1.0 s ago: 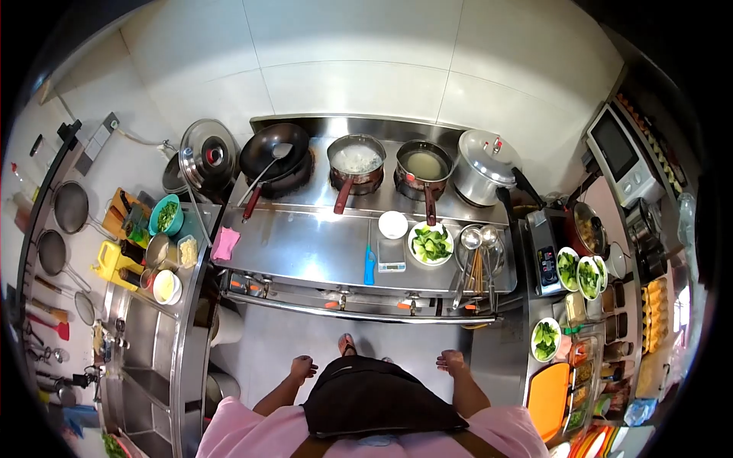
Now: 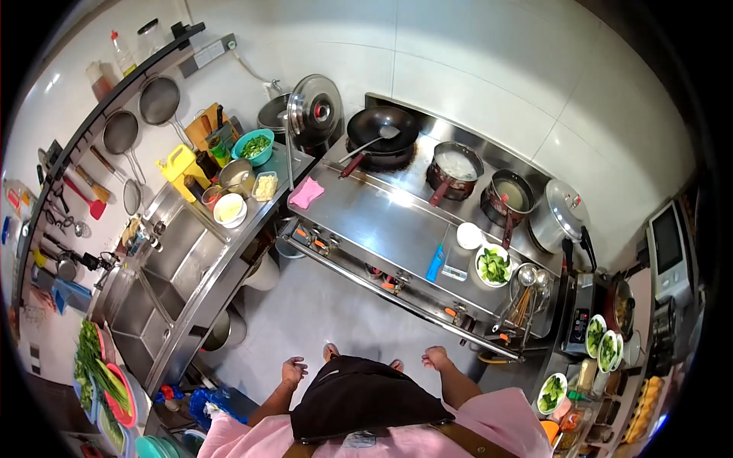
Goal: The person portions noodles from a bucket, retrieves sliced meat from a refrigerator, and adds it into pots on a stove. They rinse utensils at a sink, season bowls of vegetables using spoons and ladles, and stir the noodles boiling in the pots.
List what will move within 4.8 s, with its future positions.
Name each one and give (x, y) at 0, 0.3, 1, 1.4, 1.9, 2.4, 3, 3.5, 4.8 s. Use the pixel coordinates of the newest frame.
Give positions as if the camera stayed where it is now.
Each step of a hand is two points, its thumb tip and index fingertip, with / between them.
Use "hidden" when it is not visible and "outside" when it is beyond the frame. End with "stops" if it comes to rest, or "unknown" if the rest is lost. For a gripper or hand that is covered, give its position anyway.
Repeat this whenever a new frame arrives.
left hand: (298, 369)/(303, 360) (290, 375)/(293, 374) (296, 341)/(301, 336) (328, 348)/(330, 344) (397, 377)/(399, 372) (452, 358)/(447, 358) (540, 329)/(534, 331) (559, 323)/(553, 326) (530, 326)/(525, 330)
right hand: (425, 350)/(423, 351) (409, 345)/(408, 345) (422, 379)/(419, 379) (445, 409)/(441, 410) (556, 396)/(555, 391) (666, 361)/(665, 360) (684, 314)/(688, 314) stops

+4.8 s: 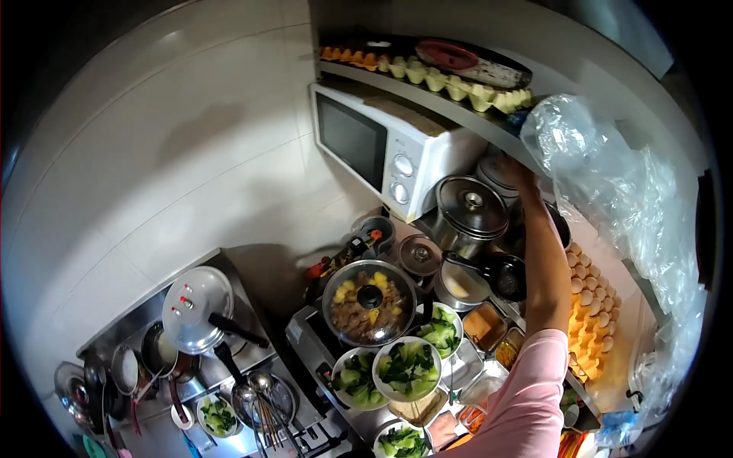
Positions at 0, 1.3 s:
left hand: (284, 442)/(288, 445) outside

